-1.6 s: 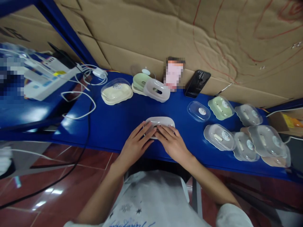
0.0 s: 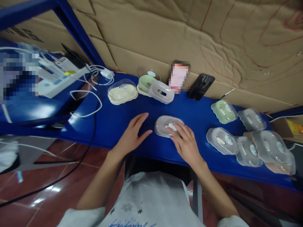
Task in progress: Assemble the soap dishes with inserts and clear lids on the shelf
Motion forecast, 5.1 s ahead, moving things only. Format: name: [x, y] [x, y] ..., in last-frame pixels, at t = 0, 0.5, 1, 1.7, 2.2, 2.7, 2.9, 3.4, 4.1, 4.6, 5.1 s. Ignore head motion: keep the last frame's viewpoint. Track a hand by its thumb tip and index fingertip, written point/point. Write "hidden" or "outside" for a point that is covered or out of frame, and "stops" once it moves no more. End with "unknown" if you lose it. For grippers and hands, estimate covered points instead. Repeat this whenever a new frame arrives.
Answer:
lavender slotted insert: [169, 127] [198, 118] stops
clear lid with sticker: [169, 125] [199, 116] stops
cream soap dish base: [123, 95] [129, 107] [132, 112] hidden hidden hidden hidden hidden hidden hidden hidden
clear lid with sticker: [122, 88] [128, 100] [131, 104] [140, 106] [142, 105] [131, 119] [135, 116] [165, 125] [166, 129] [177, 124] [177, 119]
lavender slotted insert: [161, 92] [161, 92] [165, 110] [151, 134] [156, 130] [165, 125] [165, 126] [165, 129] [165, 131] [176, 126] [176, 121]
green slotted insert: [146, 83] [146, 83] [146, 83] [146, 83] [146, 83] [146, 83] [146, 83] [146, 83] [153, 86] [145, 118] [152, 134]
cream soap dish base: [142, 91] [142, 91] [142, 91] [142, 91] [142, 91] [142, 91] [142, 91] [142, 91] [142, 91] [144, 116] [146, 144]
left hand: [149, 128]/[147, 112] [135, 121]/[133, 113] [135, 120]/[121, 101] [148, 150]/[150, 130] [148, 111]/[139, 97] [132, 129]/[133, 115] [135, 125]/[134, 113] [160, 134]/[167, 124] [152, 106]/[158, 97] [146, 128]/[151, 125] [145, 146]/[141, 127]
right hand: [175, 137]/[168, 127] [174, 116]/[171, 104] [169, 120]/[164, 114] [160, 146]/[152, 142] [161, 143]/[157, 137] [169, 138]/[167, 128] [169, 138]/[168, 128] [169, 138]/[175, 121] [173, 140]/[172, 130] [176, 138]/[181, 127] [163, 148]/[158, 139]

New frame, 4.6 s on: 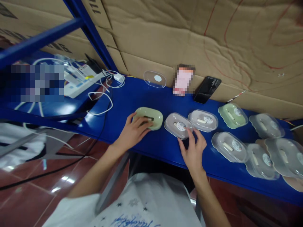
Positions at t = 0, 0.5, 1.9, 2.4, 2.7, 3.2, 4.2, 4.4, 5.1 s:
clear lid with sticker: [204, 119] [204, 119] [204, 119] [204, 119] [204, 119] [204, 119] [204, 119] [204, 119] [200, 113]
clear lid with sticker: [179, 125] [174, 101] stops
lavender slotted insert: [178, 127] [178, 122] [178, 122] [178, 122] [178, 122] [178, 122] [166, 119] [166, 116] [172, 123]
green slotted insert: [149, 118] [157, 134] [157, 135] [155, 137] [154, 137] [149, 128] [150, 106] [151, 106] [152, 105]
cream soap dish base: [148, 116] [148, 143] hidden hidden hidden hidden hidden hidden hidden
clear lid with sticker: [155, 79] [155, 79] [158, 131] [155, 135] [154, 135] [149, 126] [154, 89] stops
left hand: [149, 128]/[155, 125] [148, 146]/[144, 126] [147, 131]/[148, 131] [149, 147]/[154, 136] [149, 146]/[153, 136] [144, 135]/[146, 126] [153, 114]/[154, 107] [153, 112]/[155, 110] [153, 109]/[155, 106]
right hand: [179, 140]/[184, 129] [165, 149]/[161, 140] [163, 147]/[171, 129] [162, 152]/[158, 138] [162, 150]/[156, 138] [165, 143]/[162, 130] [163, 131]/[163, 122] [164, 128]/[163, 122] [197, 122]/[201, 110]

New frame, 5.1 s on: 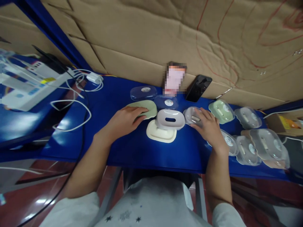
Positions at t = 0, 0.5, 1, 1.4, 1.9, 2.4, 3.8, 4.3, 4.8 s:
lavender slotted insert: [194, 117] [189, 121] [189, 118] stops
clear lid with sticker: [194, 114] [194, 107] stops
cream soap dish base: [161, 132] [161, 132] [155, 132] [161, 132] [159, 133] [147, 140] hidden hidden hidden
lavender slotted insert: [171, 119] [171, 119] [171, 119] [171, 119] [170, 164] [183, 149] [165, 144] [165, 143] [167, 143]
clear lid with sticker: [143, 92] [143, 92] [143, 92] [143, 92] [143, 92] [143, 92] [144, 89] [138, 85] [167, 140]
left hand: [145, 116]/[147, 111] [144, 114]/[146, 108] [151, 140]/[158, 137] [159, 142]/[163, 136] [158, 144]/[161, 139] [141, 153]/[144, 148] [146, 93]/[137, 83] [145, 91]/[135, 78] [168, 152]/[173, 132]
right hand: [192, 123]/[195, 110] [187, 122]/[186, 117] [188, 129]/[182, 119] [192, 135]/[189, 122] [182, 156]/[175, 145] [180, 164]/[178, 151] [173, 154]/[170, 146] [174, 154]/[170, 145] [171, 155]/[175, 141]

